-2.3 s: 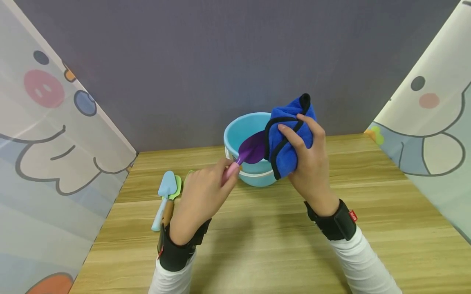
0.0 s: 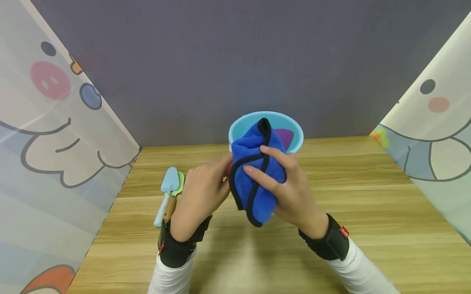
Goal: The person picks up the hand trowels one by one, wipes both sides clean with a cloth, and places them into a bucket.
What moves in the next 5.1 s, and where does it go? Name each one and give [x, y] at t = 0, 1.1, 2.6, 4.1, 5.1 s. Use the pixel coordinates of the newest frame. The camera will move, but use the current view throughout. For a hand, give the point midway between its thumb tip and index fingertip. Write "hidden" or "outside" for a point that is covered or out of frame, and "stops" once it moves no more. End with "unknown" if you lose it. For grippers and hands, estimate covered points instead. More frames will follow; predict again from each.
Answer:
blue cloth with black trim: [258, 170] [260, 166] [266, 161] [287, 147] [304, 135]
right hand: [247, 182] [250, 177] [258, 171] [280, 150] [296, 138]

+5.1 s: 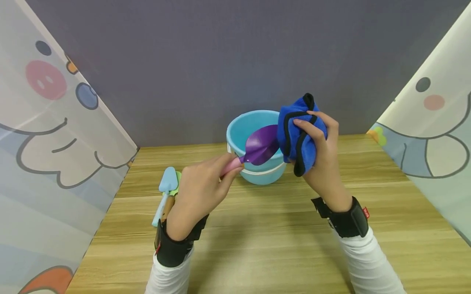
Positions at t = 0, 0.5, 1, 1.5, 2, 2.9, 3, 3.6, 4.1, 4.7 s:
blue cloth with black trim: [301, 133] [313, 129] [315, 130] [311, 140] [278, 159] [264, 164] [264, 164] [265, 164] [270, 158] [279, 151]
right hand: [293, 136] [306, 130] [309, 131] [305, 142] [272, 169] [256, 176] [256, 176] [260, 172] [265, 165] [276, 154]

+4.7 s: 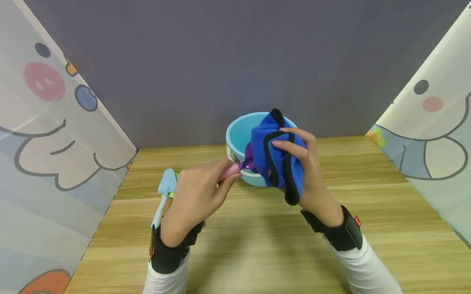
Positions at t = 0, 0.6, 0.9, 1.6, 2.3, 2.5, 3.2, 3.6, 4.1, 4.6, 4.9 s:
blue cloth with black trim: [278, 154] [289, 146] [294, 144] [298, 141] [304, 138] [305, 138] [306, 138] [312, 139] [313, 143] [312, 143] [310, 145]
right hand: [274, 156] [286, 146] [291, 143] [297, 139] [303, 136] [304, 137] [303, 139] [310, 138] [311, 142] [310, 143] [309, 146]

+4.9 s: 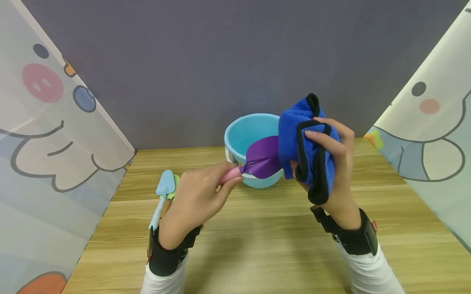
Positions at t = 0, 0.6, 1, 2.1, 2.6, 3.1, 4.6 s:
blue cloth with black trim: [307, 146] [295, 160] [282, 169] [261, 176] [261, 173] [262, 170] [287, 149]
right hand: [306, 147] [292, 165] [276, 178] [252, 190] [253, 186] [257, 180] [283, 154]

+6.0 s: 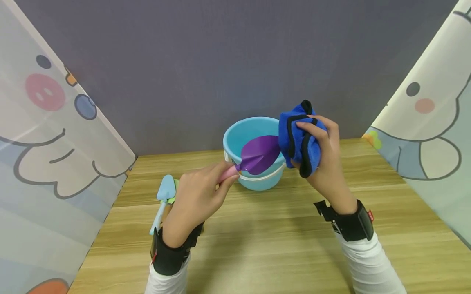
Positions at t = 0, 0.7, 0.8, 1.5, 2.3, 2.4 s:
blue cloth with black trim: [301, 138] [311, 135] [311, 135] [305, 135] [299, 136] [298, 137]
purple trowel with pink handle: [241, 165] [242, 144] [243, 142] [259, 151] hidden hidden
left hand: [233, 177] [234, 154] [234, 152] [254, 139] [265, 157] [265, 156]
right hand: [297, 138] [308, 135] [308, 135] [301, 135] [295, 137] [295, 138]

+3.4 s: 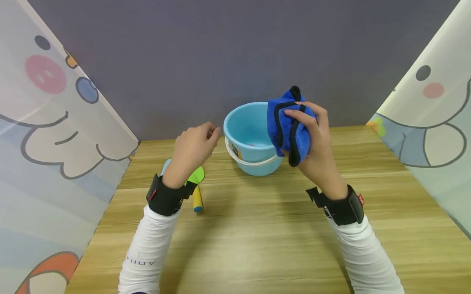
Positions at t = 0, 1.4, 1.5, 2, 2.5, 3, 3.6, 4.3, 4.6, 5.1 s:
blue cloth with black trim: [290, 125] [284, 129] [283, 129] [278, 132] [272, 136] [277, 135] [270, 139] [259, 145] stops
green trowel with yellow handle: [197, 187] [196, 186] [195, 187] [196, 176] [205, 160] [233, 148] [252, 142] stops
left hand: [216, 134] [188, 193] [188, 191] [187, 188] [195, 174] [224, 166] [239, 155] [235, 157] stops

